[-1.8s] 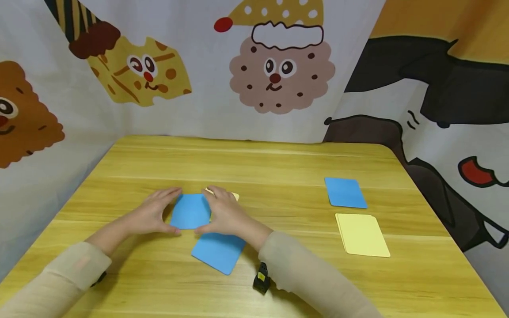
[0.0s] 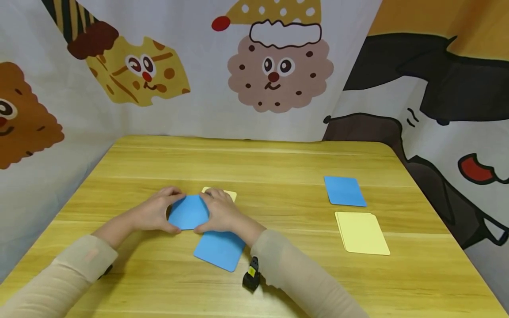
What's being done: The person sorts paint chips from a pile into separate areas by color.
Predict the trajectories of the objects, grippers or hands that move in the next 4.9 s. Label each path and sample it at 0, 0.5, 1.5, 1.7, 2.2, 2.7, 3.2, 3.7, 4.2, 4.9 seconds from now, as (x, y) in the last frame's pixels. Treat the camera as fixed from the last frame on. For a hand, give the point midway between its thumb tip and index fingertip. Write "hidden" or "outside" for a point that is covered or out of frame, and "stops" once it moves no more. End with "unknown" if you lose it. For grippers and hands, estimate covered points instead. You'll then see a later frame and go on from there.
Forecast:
blue square paint chip: (188, 212) (187, 212) (208, 208) (220, 207) (251, 210) (284, 213) (323, 203) (345, 193) stops
left hand: (185, 213) (183, 213) (202, 209) (214, 208) (245, 210) (278, 214) (316, 204) (338, 195) (343, 191) (343, 192)
right hand: (196, 211) (196, 210) (220, 207) (231, 206) (261, 209) (293, 213) (333, 203) (354, 194) (358, 191) (358, 192)

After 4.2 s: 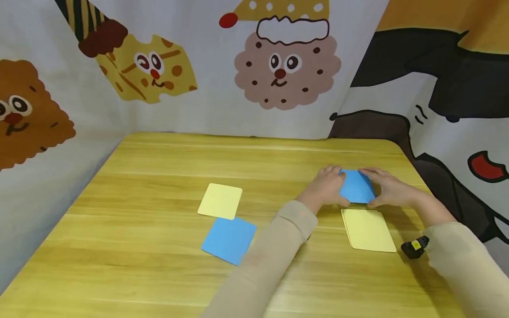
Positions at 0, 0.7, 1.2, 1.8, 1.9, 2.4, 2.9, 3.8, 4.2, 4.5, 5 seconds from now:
left hand: (349, 189) (349, 190) (346, 189) (343, 186) (340, 184) (317, 183) (269, 181) (212, 198) stops
right hand: (364, 188) (365, 190) (365, 186) (361, 180) (359, 181) (328, 186) (285, 194) (234, 204) (230, 203) stops

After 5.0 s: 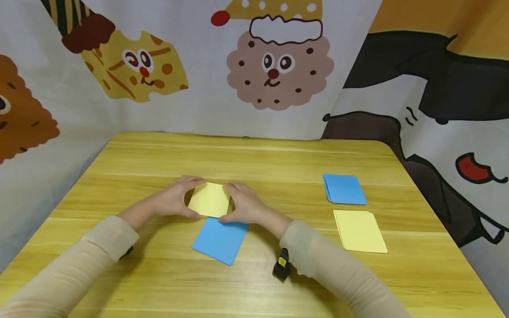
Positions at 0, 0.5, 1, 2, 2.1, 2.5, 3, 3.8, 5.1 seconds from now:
yellow square paint chip: (209, 200) (213, 199) (239, 203) (316, 218) (324, 220) (351, 227) (368, 230) (366, 231) (361, 230)
left hand: (205, 199) (210, 199) (234, 203) (312, 220) (320, 222) (346, 229) (364, 236) (361, 238) (323, 229)
right hand: (221, 201) (227, 201) (253, 204) (330, 221) (337, 223) (362, 230) (380, 233) (376, 234) (342, 207)

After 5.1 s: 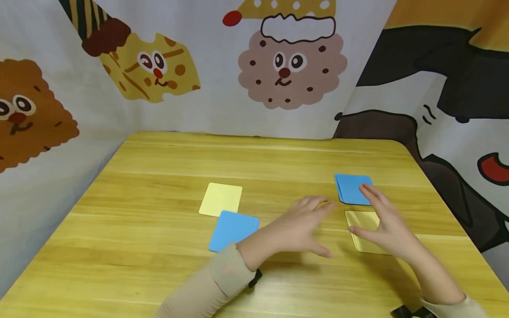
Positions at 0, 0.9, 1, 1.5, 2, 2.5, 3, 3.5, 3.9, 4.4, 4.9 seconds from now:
blue square paint chip: (233, 230) (233, 230) (233, 230) (233, 230) (235, 235) (235, 232) (246, 213) (270, 201) (297, 199) (332, 196) (355, 189)
left hand: (335, 229) (249, 229) (241, 231) (225, 232) (225, 232) (225, 230) (236, 213) (260, 201) (289, 200) (323, 196) (345, 190)
right hand: (355, 208) (270, 226) (263, 228) (246, 241) (246, 238) (246, 235) (258, 216) (282, 203) (309, 201) (343, 196) (365, 191)

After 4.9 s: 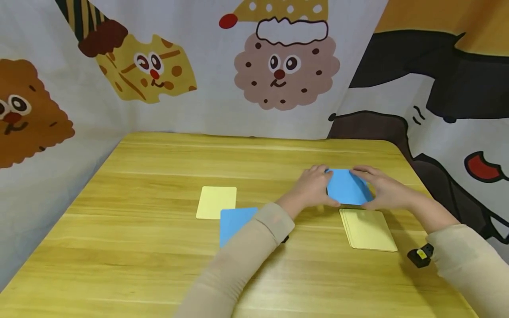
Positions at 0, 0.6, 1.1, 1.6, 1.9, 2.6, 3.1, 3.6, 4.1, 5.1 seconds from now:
blue square paint chip: (235, 223) (235, 223) (235, 223) (235, 223) (235, 223) (235, 223) (235, 223) (235, 223) (235, 223) (246, 225)
left hand: (339, 188) (349, 186) (348, 189) (345, 189) (346, 188) (344, 190) (331, 195) (297, 198) (255, 214) (231, 229)
right hand: (358, 189) (366, 187) (365, 189) (365, 190) (364, 190) (360, 186) (346, 191) (309, 203) (278, 216) (253, 227)

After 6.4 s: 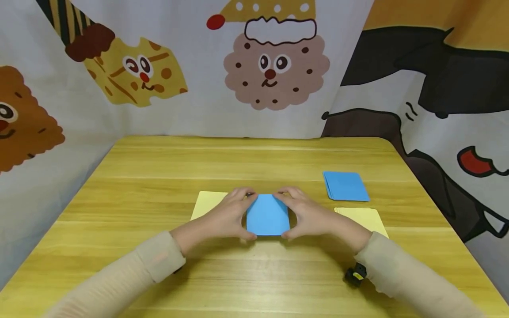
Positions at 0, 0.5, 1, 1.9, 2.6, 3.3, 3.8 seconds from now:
blue square paint chip: (268, 215) (302, 203) (327, 190) (347, 184) stops
left hand: (259, 215) (293, 202) (319, 189) (341, 185) (341, 184) (339, 183) (328, 188)
right hand: (278, 215) (312, 202) (339, 190) (357, 185) (360, 187) (359, 180) (341, 183)

